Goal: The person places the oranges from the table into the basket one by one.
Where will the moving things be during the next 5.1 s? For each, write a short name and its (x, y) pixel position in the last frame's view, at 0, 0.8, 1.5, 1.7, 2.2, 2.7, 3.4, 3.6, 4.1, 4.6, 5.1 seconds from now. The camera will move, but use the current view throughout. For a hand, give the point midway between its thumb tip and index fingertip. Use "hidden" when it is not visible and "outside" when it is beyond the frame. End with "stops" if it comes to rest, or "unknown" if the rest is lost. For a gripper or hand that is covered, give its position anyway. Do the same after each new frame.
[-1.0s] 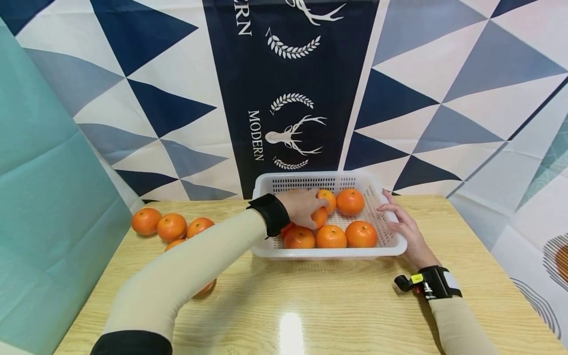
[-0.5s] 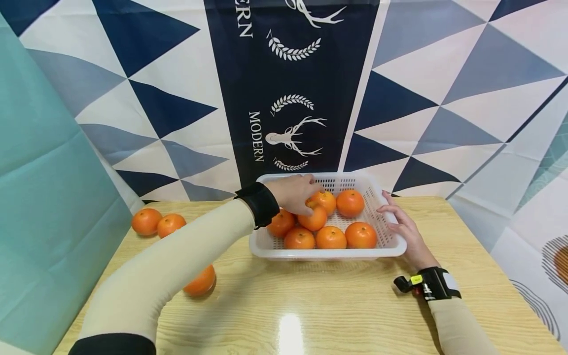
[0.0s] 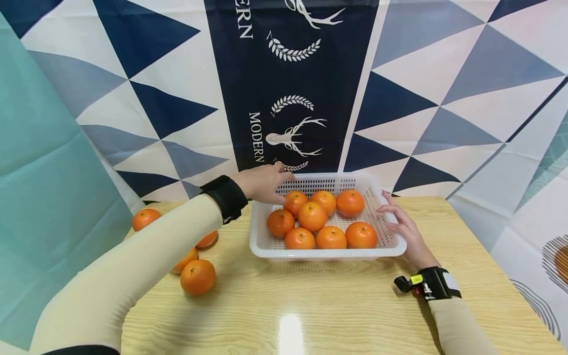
orange: (205, 237) (205, 237) (205, 237) (205, 237) (205, 237) (205, 237) (205, 233) (205, 233) (211, 217) (222, 203) (244, 195)
left hand: (301, 192) (251, 192) (231, 201) (232, 207) (230, 222) (230, 230) (226, 238) (227, 236) (232, 220) (243, 208) (266, 197)

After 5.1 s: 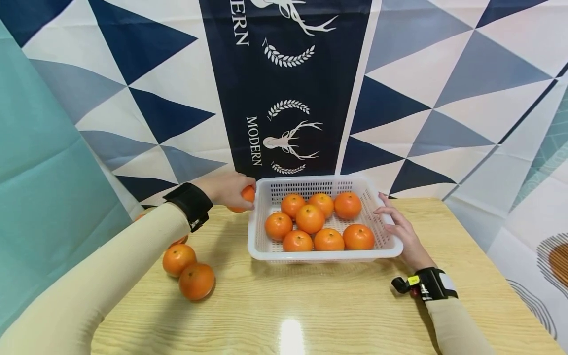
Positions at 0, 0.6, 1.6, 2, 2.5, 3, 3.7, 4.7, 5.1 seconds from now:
orange: (241, 197) (268, 198) (325, 202) (336, 205) (341, 213) stops
left hand: (263, 199) (289, 203) (345, 208) (357, 209) (362, 218) (363, 222) (361, 222) (359, 222) (360, 217)

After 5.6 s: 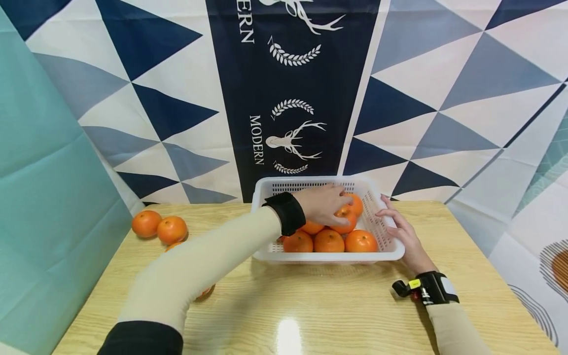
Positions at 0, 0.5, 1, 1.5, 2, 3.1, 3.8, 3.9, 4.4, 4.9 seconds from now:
left hand: (359, 214) (342, 206) (317, 200) (270, 198) (224, 180) (171, 199) (168, 211) (168, 212) unknown

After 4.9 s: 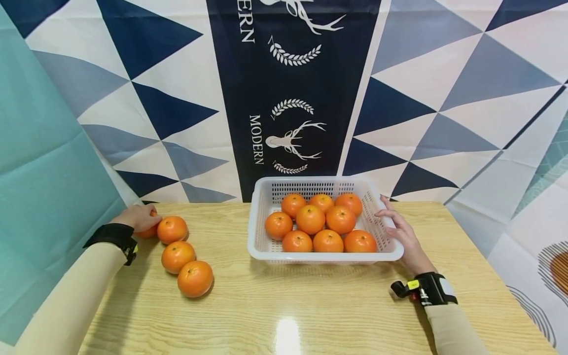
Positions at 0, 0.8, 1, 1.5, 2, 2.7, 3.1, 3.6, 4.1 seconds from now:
orange: (146, 223) (148, 206) (154, 204) (172, 201) (189, 199) (218, 204) (231, 208) (239, 201) (255, 194)
left hand: (163, 218) (166, 199) (173, 196) (190, 195) (209, 193) (239, 204) (252, 207) (259, 201) (275, 194)

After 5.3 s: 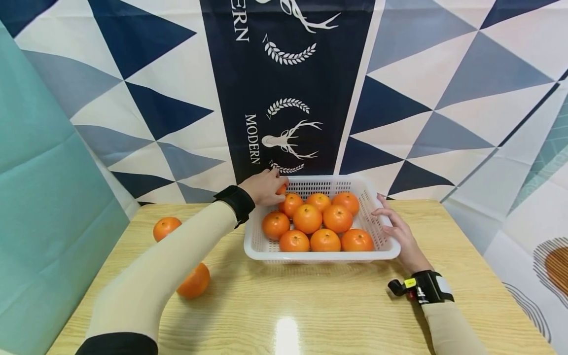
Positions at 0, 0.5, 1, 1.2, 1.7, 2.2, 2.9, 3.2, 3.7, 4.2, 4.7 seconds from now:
left hand: (294, 191) (294, 195) (292, 197) (292, 197) (291, 185) (287, 181) (266, 194) (251, 202) (230, 208) (232, 231) (228, 270)

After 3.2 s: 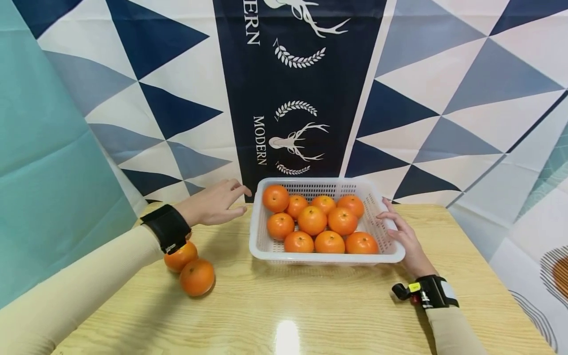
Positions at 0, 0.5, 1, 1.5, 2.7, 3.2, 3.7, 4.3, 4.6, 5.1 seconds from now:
orange: (197, 277) (197, 277) (197, 277) (197, 277) (198, 277) (202, 268) (213, 248) (242, 226) (257, 220) (274, 215)
left hand: (258, 203) (236, 207) (239, 230) (234, 269) (214, 287) (221, 276) (235, 254) (262, 232) (278, 226) (295, 221)

